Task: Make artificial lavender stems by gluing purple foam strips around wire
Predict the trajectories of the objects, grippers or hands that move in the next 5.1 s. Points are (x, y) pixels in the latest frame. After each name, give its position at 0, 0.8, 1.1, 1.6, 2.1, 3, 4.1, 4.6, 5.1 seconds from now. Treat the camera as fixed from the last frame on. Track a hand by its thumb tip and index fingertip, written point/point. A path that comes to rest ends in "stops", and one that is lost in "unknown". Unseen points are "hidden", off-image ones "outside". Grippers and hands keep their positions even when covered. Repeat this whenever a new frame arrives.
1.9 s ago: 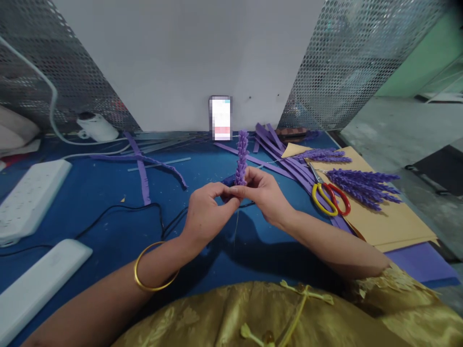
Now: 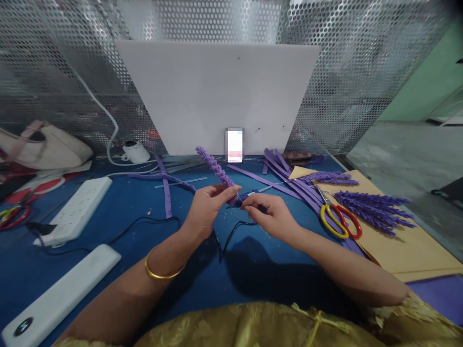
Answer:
purple foam lavender stem on wire: (222, 175) (217, 203) (205, 204) (202, 204) (210, 206) stops
blue hot glue gun: (247, 196) (251, 202) (265, 193) (285, 214) (261, 244) stops
left hand: (242, 186)/(240, 190) (235, 210)/(231, 207) (223, 209)/(222, 207) (221, 209)/(221, 206) (230, 215)/(229, 212) (232, 216)/(231, 216) (231, 215)/(230, 214) stops
right hand: (247, 208)/(243, 212) (255, 198)/(265, 210) (266, 200)/(269, 198) (279, 214)/(272, 210) (255, 252)/(257, 243) (256, 246)/(261, 243) (255, 248)/(263, 245) (254, 253)/(263, 249) (254, 252)/(263, 249)

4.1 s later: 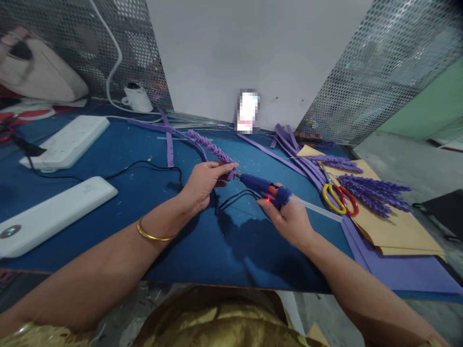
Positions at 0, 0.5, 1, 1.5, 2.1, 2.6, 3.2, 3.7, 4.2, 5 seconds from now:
purple foam lavender stem on wire: (219, 154) (218, 153) (217, 153) (216, 154) (212, 153) (218, 145) (253, 141) (262, 161) (269, 160) (267, 162)
blue hot glue gun: (267, 190) (267, 190) (265, 191) (263, 193) (293, 168) (271, 176) (282, 178) (282, 178) hidden hidden
left hand: (240, 164)/(237, 167) (239, 163)/(237, 166) (237, 162)/(235, 164) (237, 163)/(234, 165) (235, 162)/(232, 162) (243, 160)/(239, 161) (275, 169)/(270, 171) (267, 187)/(259, 191) (265, 180)/(257, 190) (260, 191)/(260, 192)
right hand: (259, 198)/(265, 201) (259, 201)/(266, 204) (258, 202)/(265, 204) (256, 203)/(265, 206) (292, 163)/(280, 174) (271, 178)/(267, 179) (277, 163)/(262, 158) (263, 180)/(254, 170) (268, 176)/(260, 169) (256, 182)/(265, 181)

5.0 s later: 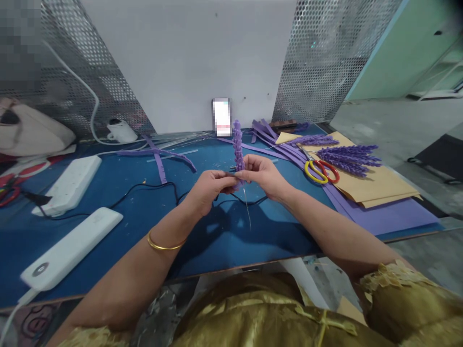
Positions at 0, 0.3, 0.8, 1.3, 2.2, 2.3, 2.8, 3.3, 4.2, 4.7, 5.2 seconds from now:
purple foam lavender stem on wire: (239, 156) (238, 155) (239, 155) (237, 152) (240, 156) (240, 156) (241, 158) (233, 155) (248, 152) (248, 153) (240, 151)

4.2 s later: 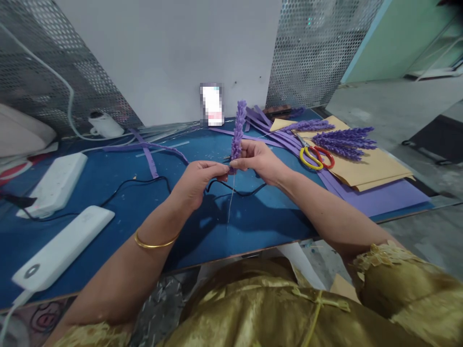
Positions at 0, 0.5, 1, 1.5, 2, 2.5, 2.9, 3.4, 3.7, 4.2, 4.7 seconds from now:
purple foam lavender stem on wire: (237, 140) (238, 141) (229, 139) (212, 137) (205, 131) (201, 132) (201, 130) (210, 128) (206, 124) (201, 126) (198, 130)
left hand: (230, 169)/(231, 173) (235, 172)/(233, 177) (232, 167)/(231, 174) (222, 154)/(220, 158) (223, 155)/(222, 157) (225, 156)/(220, 157) (224, 156)/(221, 160) (222, 151)/(223, 151) (221, 150)/(220, 156) (216, 151)/(224, 153) (224, 155)/(219, 160)
right hand: (228, 165)/(235, 160) (227, 164)/(238, 159) (223, 160)/(235, 159) (215, 175)/(217, 182) (223, 173)/(223, 178) (225, 172)/(222, 176) (227, 174)/(223, 178) (219, 172)/(219, 175) (220, 169)/(222, 172) (222, 169)/(223, 173) (228, 171)/(225, 173)

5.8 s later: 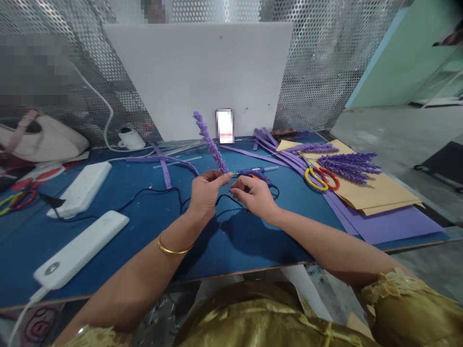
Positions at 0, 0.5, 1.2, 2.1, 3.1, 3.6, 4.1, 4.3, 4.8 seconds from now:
purple foam lavender stem on wire: (213, 149) (216, 149) (213, 152) (209, 151) (244, 169) stops
left hand: (234, 174)/(228, 178) (233, 168)/(229, 171) (236, 173)/(222, 177) (228, 167)/(216, 171) (244, 183)/(236, 179) (236, 180)/(237, 183) (238, 171)/(236, 176) (243, 174)/(244, 183) (244, 179)/(240, 185)
right hand: (230, 190)/(234, 194) (229, 189)/(232, 191) (231, 189)/(232, 193) (228, 191)/(233, 200) (237, 172)/(248, 177) (236, 175)/(247, 180) (239, 171)/(248, 177) (241, 170)/(247, 174) (241, 179)/(243, 177)

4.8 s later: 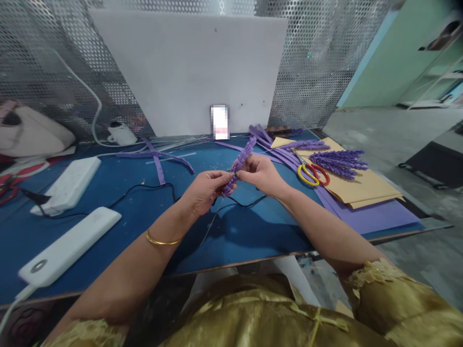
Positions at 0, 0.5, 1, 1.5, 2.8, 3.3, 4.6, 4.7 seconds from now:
purple foam lavender stem on wire: (238, 168) (223, 155) (212, 158) (210, 161) (212, 157) (212, 154) (212, 145) (209, 146)
left hand: (239, 174)/(235, 180) (226, 160)/(223, 165) (224, 157)/(222, 166) (213, 151)/(215, 159) (224, 160)/(223, 164) (227, 164)/(225, 165) (228, 162)/(227, 167) (228, 164)/(222, 168)
right hand: (236, 174)/(238, 173) (227, 169)/(232, 180) (222, 192)/(228, 199) (222, 192)/(228, 199) (220, 186)/(225, 191) (221, 184)/(225, 189) stops

